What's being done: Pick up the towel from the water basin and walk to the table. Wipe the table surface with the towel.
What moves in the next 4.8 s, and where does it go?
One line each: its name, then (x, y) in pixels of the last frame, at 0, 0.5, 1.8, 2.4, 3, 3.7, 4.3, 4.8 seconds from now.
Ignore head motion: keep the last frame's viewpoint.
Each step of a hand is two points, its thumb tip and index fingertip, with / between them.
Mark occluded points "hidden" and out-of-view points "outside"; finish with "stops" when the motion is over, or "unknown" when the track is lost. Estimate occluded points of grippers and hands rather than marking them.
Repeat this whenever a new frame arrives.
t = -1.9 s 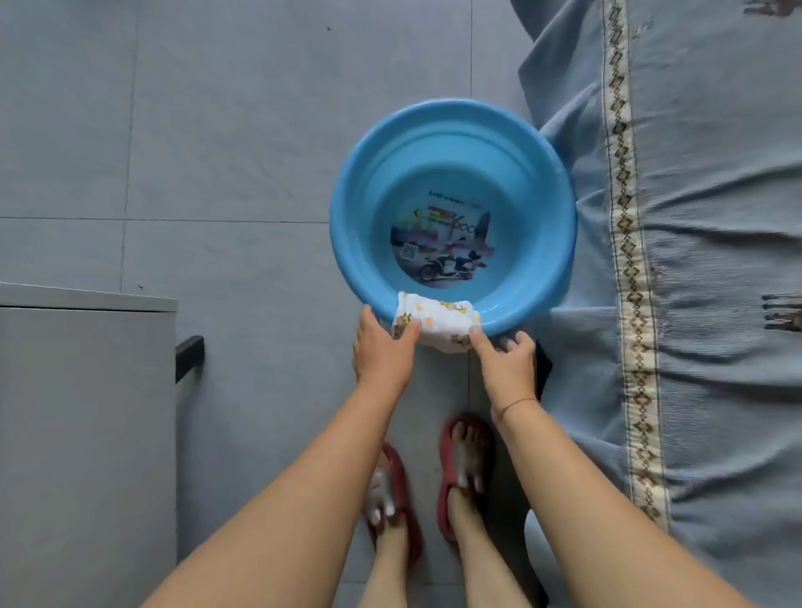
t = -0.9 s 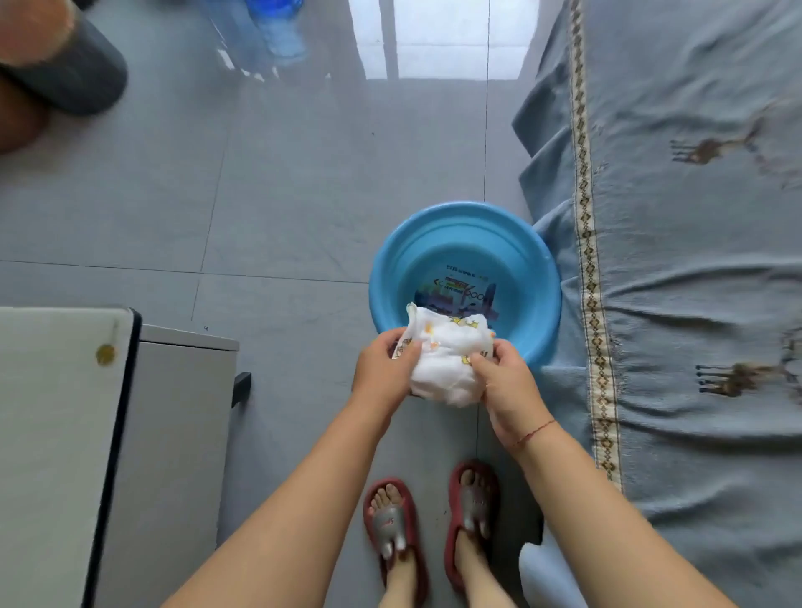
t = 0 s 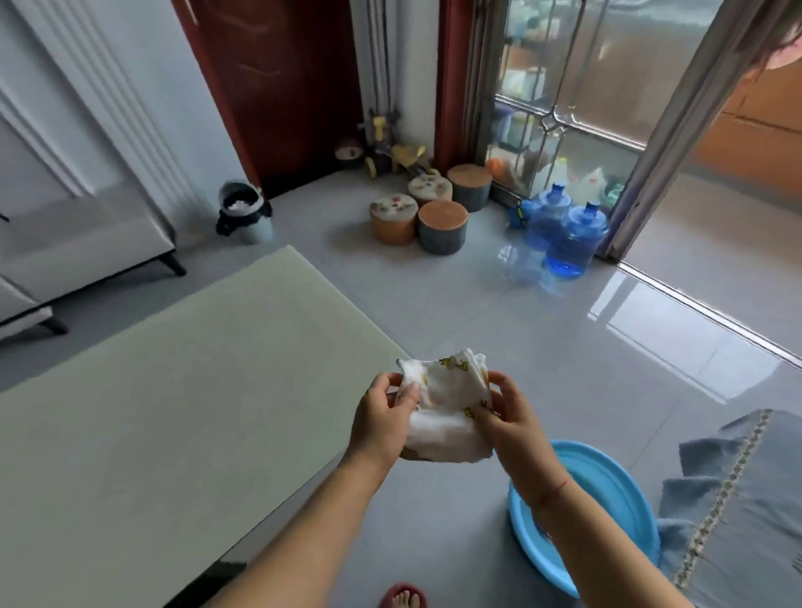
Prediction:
white towel with yellow print: (445, 407) (138, 535) outside outside outside outside outside outside
left hand: (414, 380)/(414, 384) (75, 529)/(83, 536) outside outside outside outside outside outside
right hand: (473, 409)/(466, 379) (190, 510)/(142, 492) outside outside outside outside outside outside

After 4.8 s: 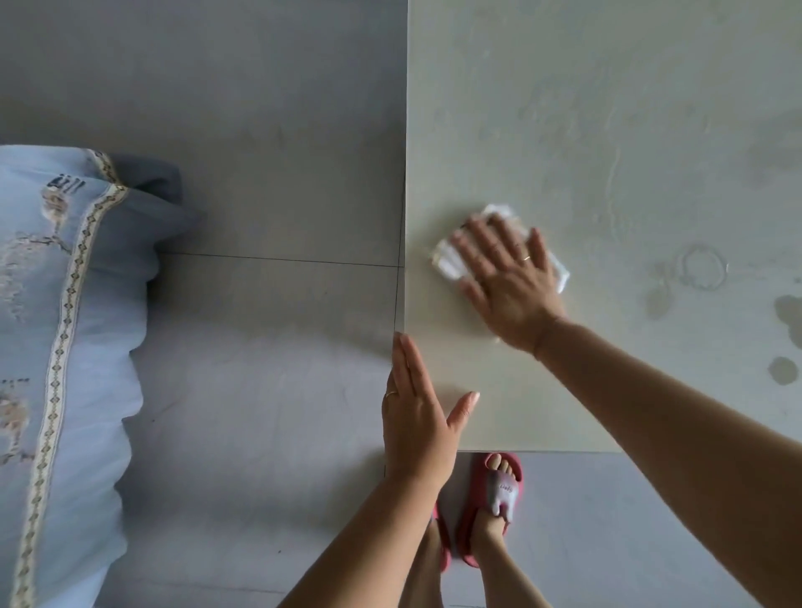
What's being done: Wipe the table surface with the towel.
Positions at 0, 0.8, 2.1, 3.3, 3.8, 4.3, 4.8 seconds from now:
white towel with yellow print: (500, 258) (452, 265) (448, 147) (513, 45) outside outside outside
left hand: (474, 388)/(403, 339) (476, 386)/(403, 340) (459, 230)/(407, 202) (450, 105)/(417, 69) (455, 98)/(411, 72) stops
right hand: (461, 274)/(457, 232) (419, 297)/(407, 251) (417, 161)/(413, 122) (481, 55)/(483, 20) outside outside outside

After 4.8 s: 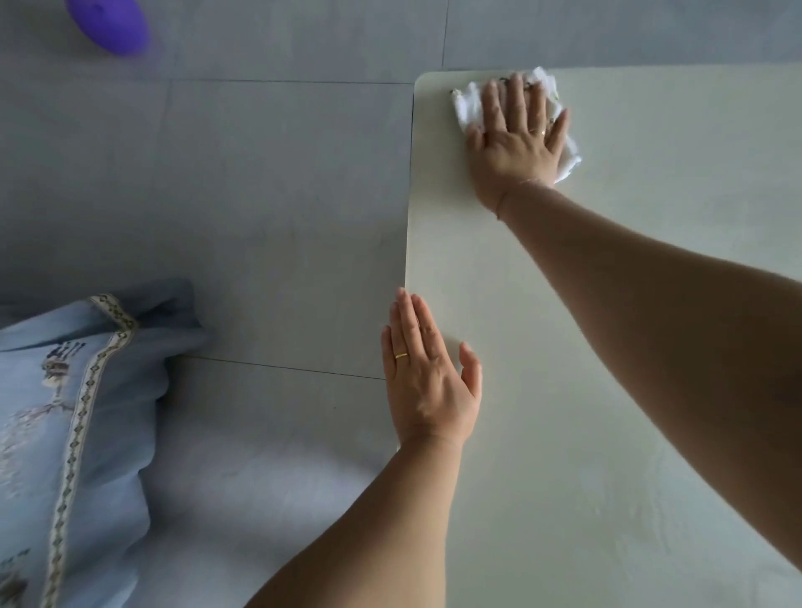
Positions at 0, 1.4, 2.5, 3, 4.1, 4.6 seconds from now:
white towel with yellow print: (515, 125) (640, 149) (567, 347) (562, 443) (661, 511) (674, 583)
left hand: (459, 343)/(411, 302) (459, 347)/(418, 301) (455, 348)/(419, 302) (461, 357)/(431, 303) (490, 499)/(475, 438) (487, 497)/(477, 436)
right hand: (473, 123)/(491, 82) (605, 144)/(627, 104) (523, 362)/(541, 310) (516, 455)/(540, 402) (613, 500)/(643, 448) (625, 569)/(663, 516)

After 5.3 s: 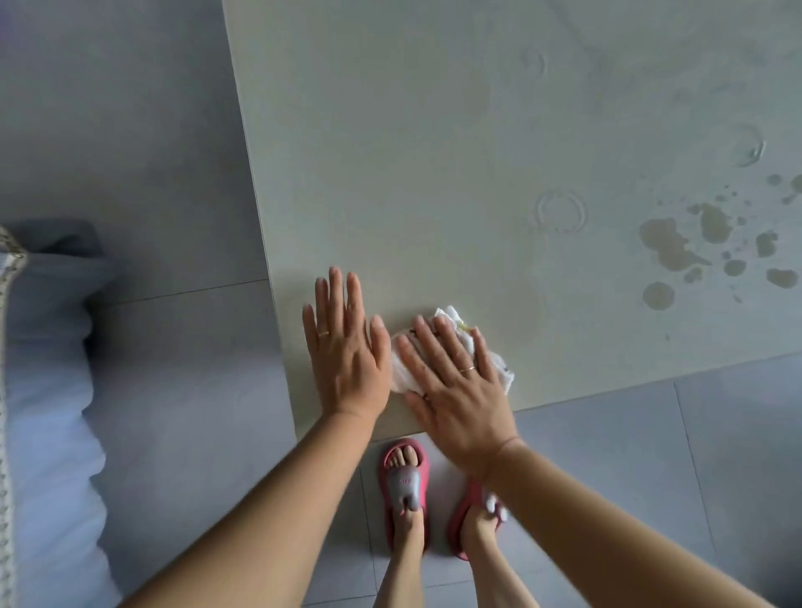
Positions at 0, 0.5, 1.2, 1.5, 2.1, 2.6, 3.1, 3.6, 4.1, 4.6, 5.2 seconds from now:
white towel with yellow print: (450, 359) (490, 372) (650, 335) (546, 339) (583, 221) (566, 192) (572, 142) (574, 108) (543, 68) (549, 28) (490, 23)
left hand: (371, 315)/(350, 276) (378, 327)/(350, 286) (432, 278)/(405, 235) (453, 272)/(426, 230) (444, 277)/(426, 230) (445, 280)/(425, 232) (444, 281)/(422, 233) (430, 217)/(402, 183) (394, 110)/(369, 85) (390, 117)/(368, 83) (393, 120)/(368, 87)
right hand: (412, 385)/(408, 335) (460, 398)/(455, 346) (614, 332)/(641, 290) (509, 366)/(504, 314) (549, 233)/(548, 192) (533, 206)/(531, 166) (534, 154)/(540, 111) (541, 118)/(549, 72) (514, 72)/(524, 30) (521, 31)/outside (458, 29)/outside

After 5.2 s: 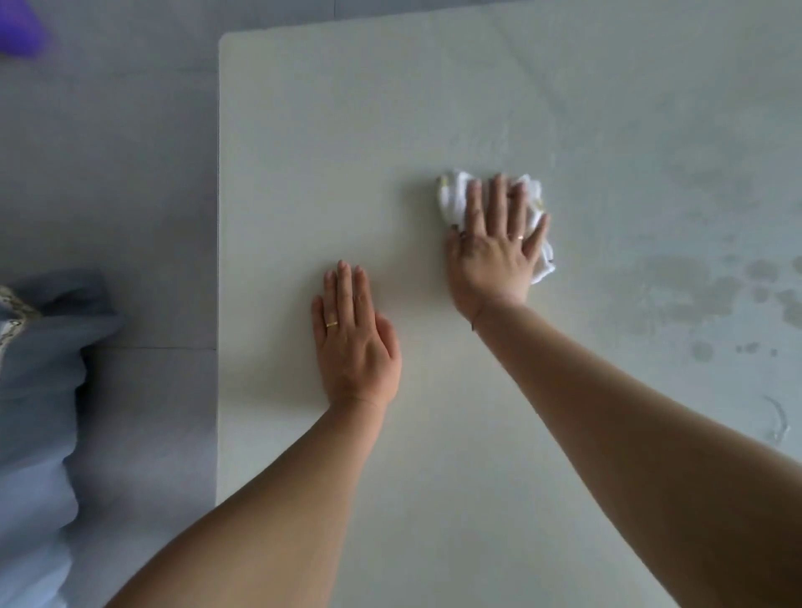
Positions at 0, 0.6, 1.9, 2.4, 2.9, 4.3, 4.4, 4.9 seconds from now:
white towel with yellow print: (495, 226) (471, 188) (465, 75) (533, 34) (658, 26) (654, 194) (690, 198) (714, 268)
left hand: (373, 318)/(353, 273) (406, 203)/(387, 156) (430, 198)/(400, 160) (430, 201)/(400, 160) (429, 198)/(399, 159) (430, 198)/(398, 157) (430, 198)/(400, 155) (476, 251)/(442, 209)
right hand: (459, 228)/(481, 179) (430, 215)/(425, 170) (430, 77)/(444, 32) (494, 33)/outside (621, 23)/outside (617, 215)/(619, 168) (655, 204)/(675, 155) (671, 278)/(684, 230)

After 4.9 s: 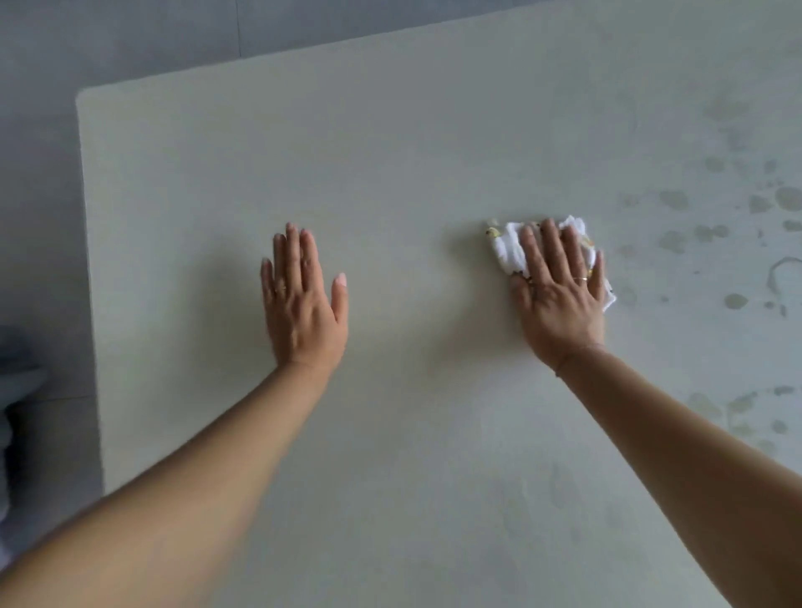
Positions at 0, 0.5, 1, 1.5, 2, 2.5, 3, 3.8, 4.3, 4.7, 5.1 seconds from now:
white towel with yellow print: (550, 265) (529, 323) (467, 397) (566, 375) (518, 446) (485, 524) (445, 586) (742, 576) (800, 559) (674, 564) (627, 557)
left hand: (334, 274)/(300, 238) (390, 352)/(374, 307) (387, 354)/(374, 308) (379, 404)/(363, 355) (379, 440)/(364, 387) (378, 435)/(366, 385) (377, 429)/(366, 383) (567, 542)/(536, 482) (558, 534)/(532, 479) (556, 535)/(530, 479) (555, 540)/(527, 479)
right hand: (516, 278)/(524, 232) (497, 347)/(496, 301) (430, 419)/(436, 374) (529, 372)/(538, 326) (490, 469)/(485, 416) (457, 547)/(450, 494) outside/(408, 562) (699, 581)/(706, 518) (751, 564)/(755, 501) (645, 591)/(630, 533) (586, 579)/(588, 518)

